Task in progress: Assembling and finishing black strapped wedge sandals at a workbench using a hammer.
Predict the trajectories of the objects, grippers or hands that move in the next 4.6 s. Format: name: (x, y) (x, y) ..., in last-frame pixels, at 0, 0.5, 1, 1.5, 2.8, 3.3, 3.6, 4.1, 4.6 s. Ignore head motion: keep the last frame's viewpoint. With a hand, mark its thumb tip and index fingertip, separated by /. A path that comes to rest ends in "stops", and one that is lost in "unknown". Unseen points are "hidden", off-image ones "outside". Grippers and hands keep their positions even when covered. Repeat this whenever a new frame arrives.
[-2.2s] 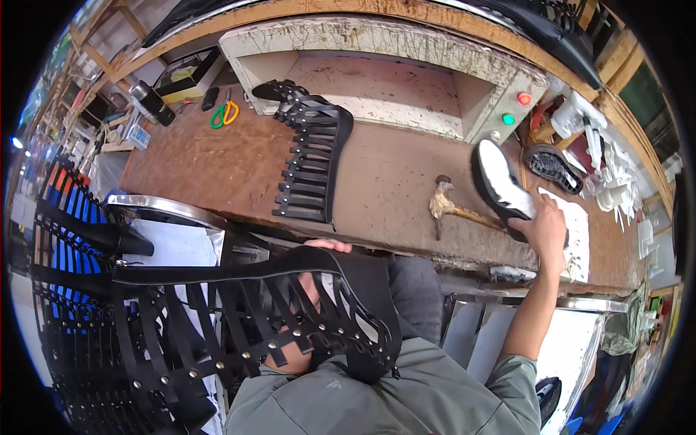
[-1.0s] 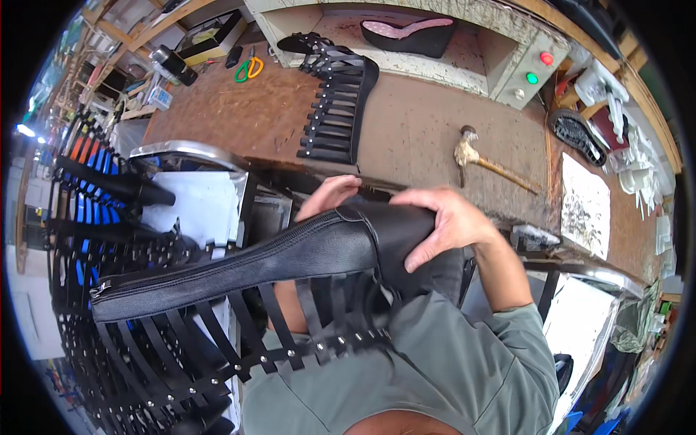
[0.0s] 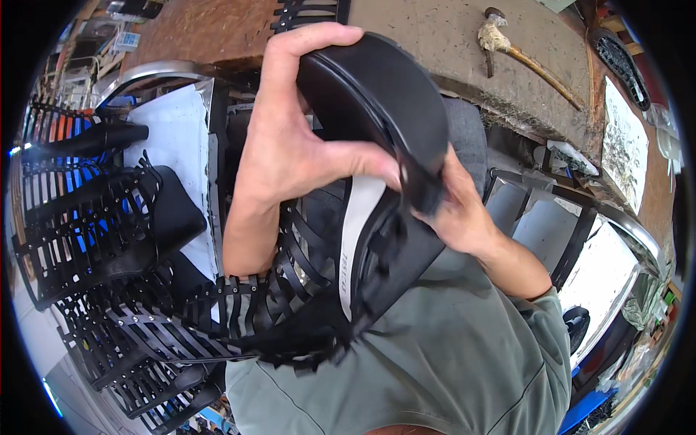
black strapped wedge sandal boot: (364, 223) (346, 16) (420, 252) (428, 238) (418, 212) (405, 227) (395, 244) (387, 235) (403, 210)
wooden-handled hammer: (515, 54) (515, 54) (515, 54) (515, 54) (503, 48) (429, 77) (418, 167) (467, 233) (468, 199)
left hand: (399, 189)/(357, 30) (243, 66)/(287, 37) (398, 246)/(397, 135) (413, 229)/(379, 147) (299, 135)/(326, 100) (319, 211)/(318, 101) (323, 204)/(323, 122) (326, 183)/(327, 118) (345, 178)/(333, 127)
right hand: (408, 202)/(396, 120) (325, 105)/(298, 115) (457, 186)/(441, 103) (432, 208)/(443, 103) (518, 64)/(487, 30) (464, 11)/(402, 40) (426, 205)/(413, 167) (453, 306)/(434, 235) (435, 207)/(434, 160)

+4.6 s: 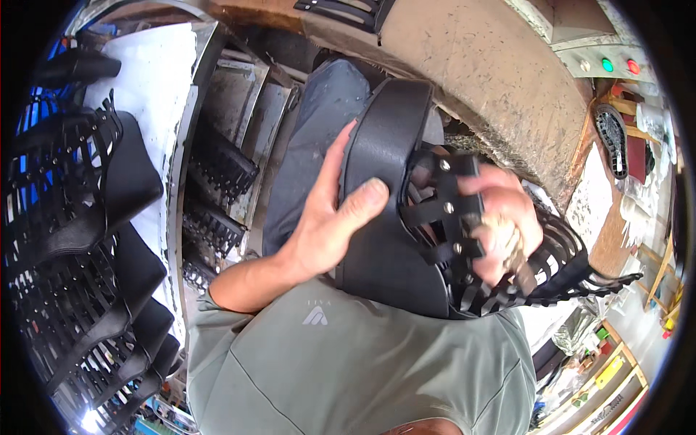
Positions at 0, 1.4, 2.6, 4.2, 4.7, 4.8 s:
black strapped wedge sandal boot: (424, 228) (386, 234) (406, 235) (473, 222) (482, 290) (483, 287)
wooden-handled hammer: (503, 241) (478, 278) (502, 250) hidden hidden hidden
left hand: (386, 185)/(361, 117) (361, 149)/(349, 113) (402, 177)/(387, 104) (386, 248)/(378, 161) (396, 305)/(415, 255) (405, 301)/(425, 248)
right hand: (469, 238)/(481, 197) (458, 287)/(451, 270) (479, 274)/(458, 255) (403, 151)/(393, 133) (460, 160)/(439, 147) (475, 159)/(452, 146)

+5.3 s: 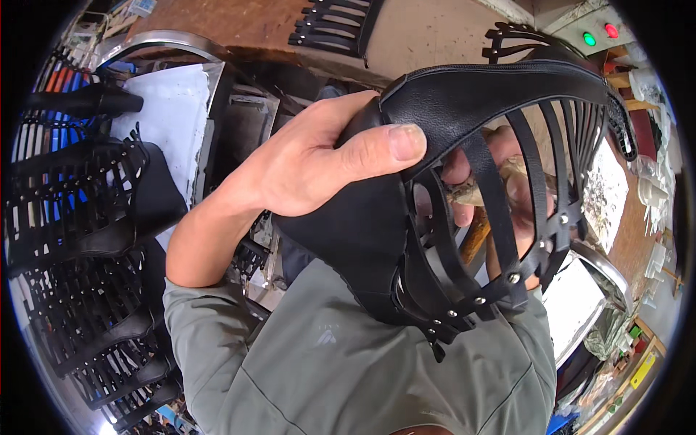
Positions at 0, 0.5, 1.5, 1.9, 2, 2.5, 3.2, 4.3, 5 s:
black strapped wedge sandal boot: (424, 207) (412, 199) (424, 194) (379, 190) (384, 186) (405, 196) (400, 200) (428, 211) (438, 204)
wooden-handled hammer: (484, 196) (473, 192) (488, 180) (470, 229) (443, 238) (459, 259) (481, 265) (489, 290) (467, 283)
left hand: (433, 136)/(441, 144) (420, 122)/(429, 144) (395, 100)/(415, 122) (330, 179)/(379, 152) (314, 173)/(355, 145) (362, 231)/(377, 192) (354, 204)/(364, 184) (378, 197)/(399, 194) (374, 218)/(387, 187)
right hand: (516, 184)/(474, 174) (500, 203)/(448, 174) (510, 232)/(468, 191) (435, 256)/(420, 226) (433, 271)/(412, 231) (476, 306)/(440, 258) (469, 308)/(441, 282) (447, 308)/(446, 290) (486, 318)/(456, 295)

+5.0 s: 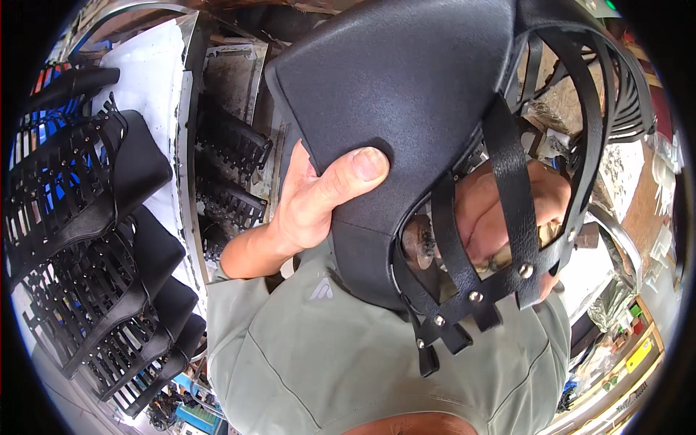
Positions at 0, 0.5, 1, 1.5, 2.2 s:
black strapped wedge sandal boot: (457, 141) (437, 131) outside (269, 16) (184, 37)
wooden-handled hammer: (500, 252) (546, 230) (529, 40) (622, 65) (622, 65)
left hand: (375, 157)/(391, 120) (364, 135)/(389, 123) (245, 46)/outside (190, 111)/(212, 32) (132, 152)/(175, 43)
right hand: (514, 293)/(481, 263) (490, 254)/(477, 217) (521, 32)/(527, 9) (400, 245)/(417, 86) (307, 208)/(321, 78)

